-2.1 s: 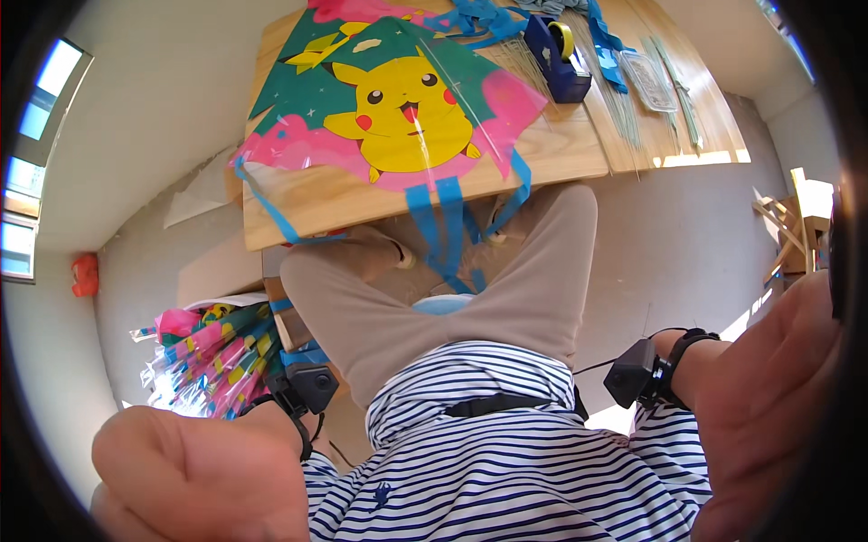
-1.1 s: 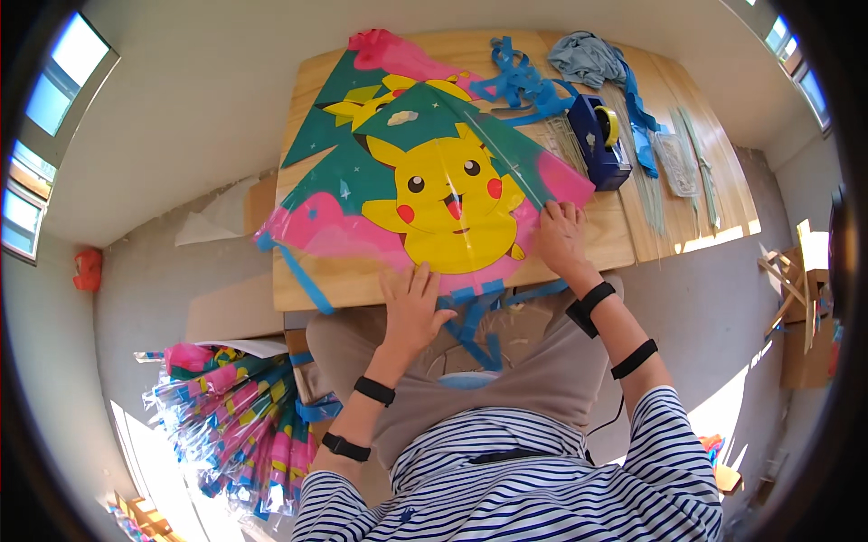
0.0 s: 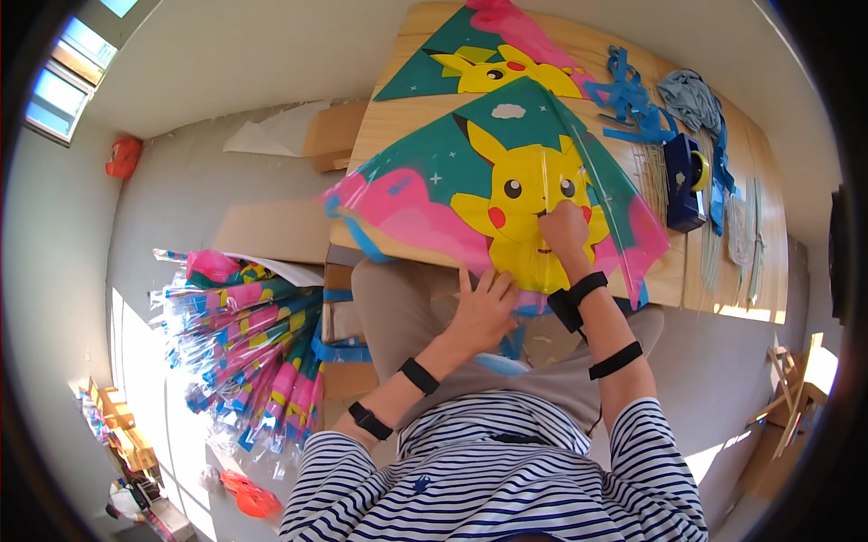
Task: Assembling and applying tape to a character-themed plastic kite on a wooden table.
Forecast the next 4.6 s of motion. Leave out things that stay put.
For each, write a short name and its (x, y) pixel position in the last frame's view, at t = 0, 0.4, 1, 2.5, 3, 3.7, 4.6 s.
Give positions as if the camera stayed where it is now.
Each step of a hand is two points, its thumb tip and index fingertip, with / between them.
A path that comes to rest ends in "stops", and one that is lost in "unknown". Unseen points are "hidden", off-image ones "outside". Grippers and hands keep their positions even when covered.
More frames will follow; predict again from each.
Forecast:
Pikachu plastic kite with blue tails: (522, 192) (502, 208) (582, 267) (599, 288) (565, 267) (588, 306) (516, 255)
left hand: (511, 325)/(515, 288) (411, 146)/(373, 89) (331, 48)/outside (403, 33)/(363, 7) (355, 64)/(344, 1) (410, 207)/(428, 207) (395, 118)/(398, 114)
right hand: (548, 217)/(554, 217) (597, 266)/(596, 261) (714, 312)/(720, 311) (699, 319)/(701, 317) (702, 319)/(704, 317) (700, 316)/(702, 312) (687, 223)/(685, 231)

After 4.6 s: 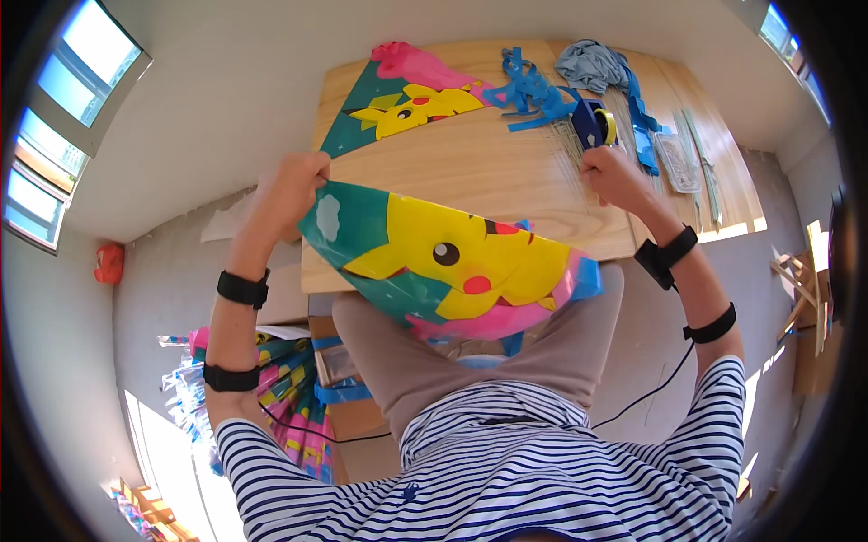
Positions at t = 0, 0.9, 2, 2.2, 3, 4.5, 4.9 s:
Pikachu plastic kite with blue tails: (445, 257) (404, 218) (453, 109) (459, 163) (451, 204) (437, 209) (437, 205)
left hand: (313, 178)/(314, 175) (171, 177)/(178, 182) (351, 182)/(354, 177) (386, 223)/(386, 218) (389, 274)/(389, 263) (388, 284)/(391, 267) (389, 290)/(392, 272)
right hand: (589, 172)/(591, 181) (592, 225)/(585, 222) (659, 133)/(663, 121) (658, 181)/(658, 158) (443, 290)/(435, 254) (414, 306)/(409, 264) (490, 285)/(503, 246)

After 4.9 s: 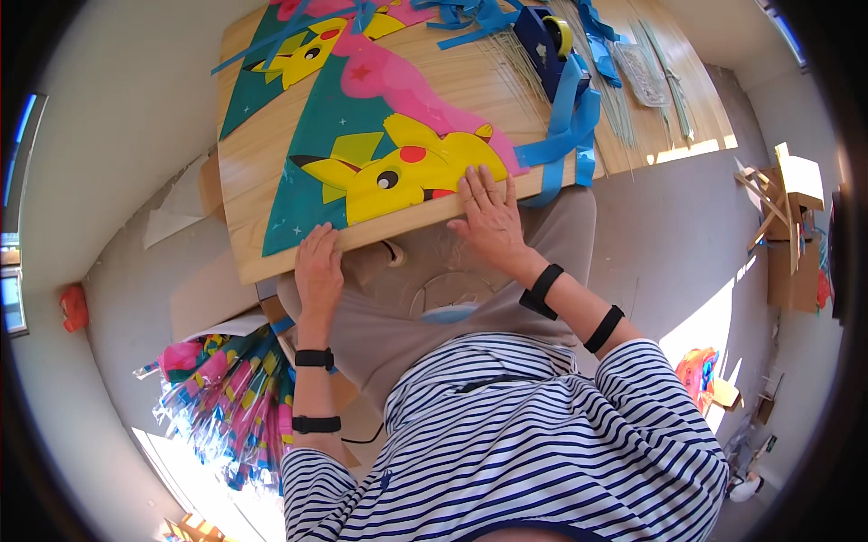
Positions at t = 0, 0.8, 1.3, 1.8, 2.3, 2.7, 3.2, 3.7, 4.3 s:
Pikachu plastic kite with blue tails: (373, 146) (384, 140) (382, 139) (387, 137) (388, 137) (389, 137) (356, 174) (376, 130) (377, 132)
left hand: (337, 254)/(336, 233) (432, 201)/(431, 187) (433, 201)/(433, 187) (433, 201)/(433, 187) (433, 199)/(431, 188) (434, 201)/(430, 187) (437, 160)/(431, 136) (371, 168)/(369, 154) (314, 165)/(331, 157)
right hand: (449, 228)/(458, 182) (530, 166)/(546, 148) (542, 134)/(552, 142) (578, 107)/(565, 97) (722, 96)/(713, 87) (769, 91)/(759, 82) (322, 112)/(340, 89) (316, 237)/(318, 216) (409, 180)/(406, 168)

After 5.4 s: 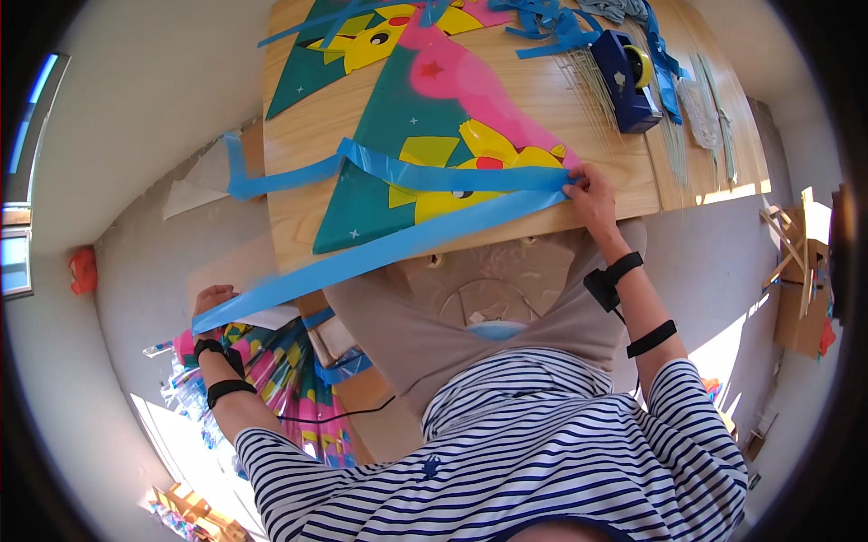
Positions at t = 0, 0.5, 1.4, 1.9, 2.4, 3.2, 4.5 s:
left hand: (227, 290)/(230, 285) (171, 282)/(171, 271) (295, 300)/(295, 290) (269, 208)/(270, 193) (331, 192)/(328, 180) (327, 217)/(329, 207) (325, 219)/(322, 212)
right hand: (566, 188)/(570, 175) (572, 186)/(576, 173) (600, 195)/(602, 184) (597, 195)/(599, 183) (583, 191)/(586, 181) (575, 187)/(578, 176) (568, 186)/(573, 175)

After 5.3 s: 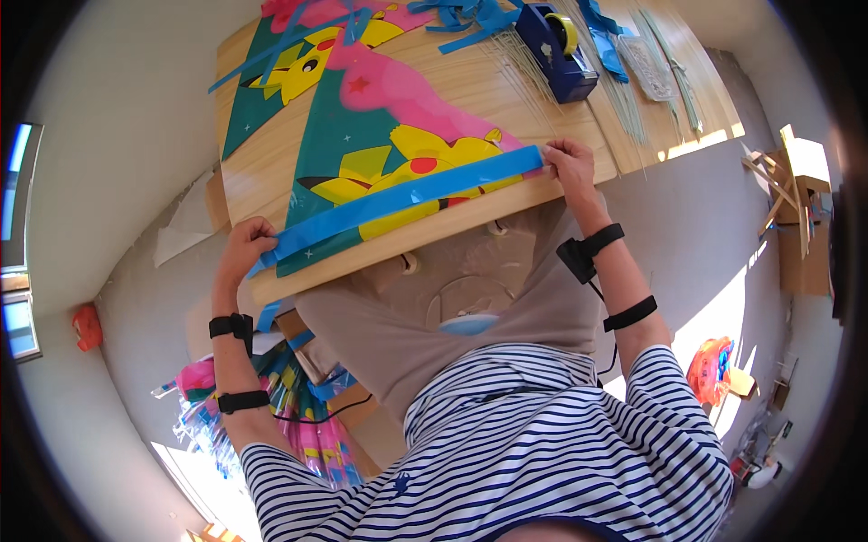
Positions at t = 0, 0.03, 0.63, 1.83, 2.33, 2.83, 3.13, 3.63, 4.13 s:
left hand: (273, 242)/(272, 239) (272, 242)/(271, 239) (272, 243)/(270, 241) (288, 247)/(286, 243) (300, 249)/(297, 244) stops
right hand: (543, 147)/(541, 148) (545, 147)/(543, 148) (523, 153)/(519, 142) (535, 149)/(539, 148) (539, 151)/(543, 149) (540, 149)/(544, 148) (539, 142)/(537, 136) (508, 162)/(502, 151) (511, 161)/(512, 158)

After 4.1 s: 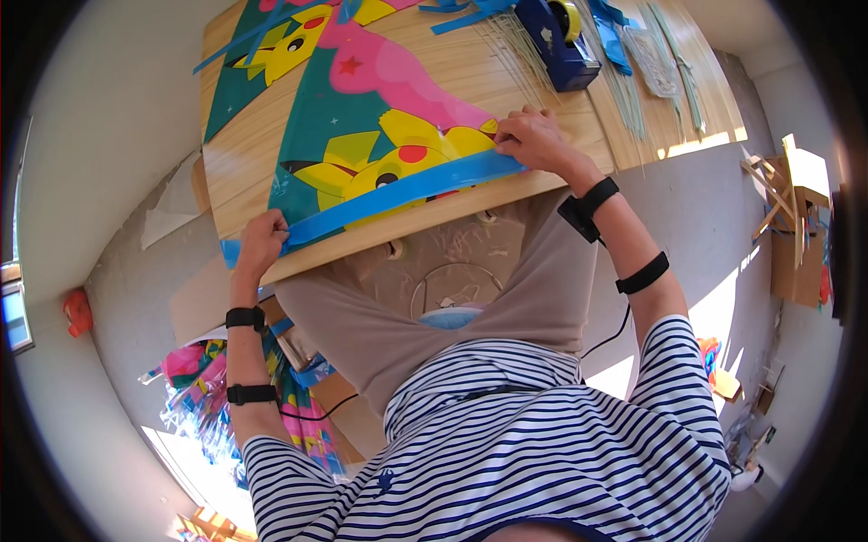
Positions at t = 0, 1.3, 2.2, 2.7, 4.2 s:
left hand: (283, 234)/(278, 230) (283, 233)/(278, 228) (287, 230)/(282, 228) (286, 234)/(282, 231) (244, 247)/(238, 241)
right hand: (503, 149)/(504, 145) (512, 156)/(510, 146) (407, 225)/(397, 181) (412, 232)/(403, 189) unknown

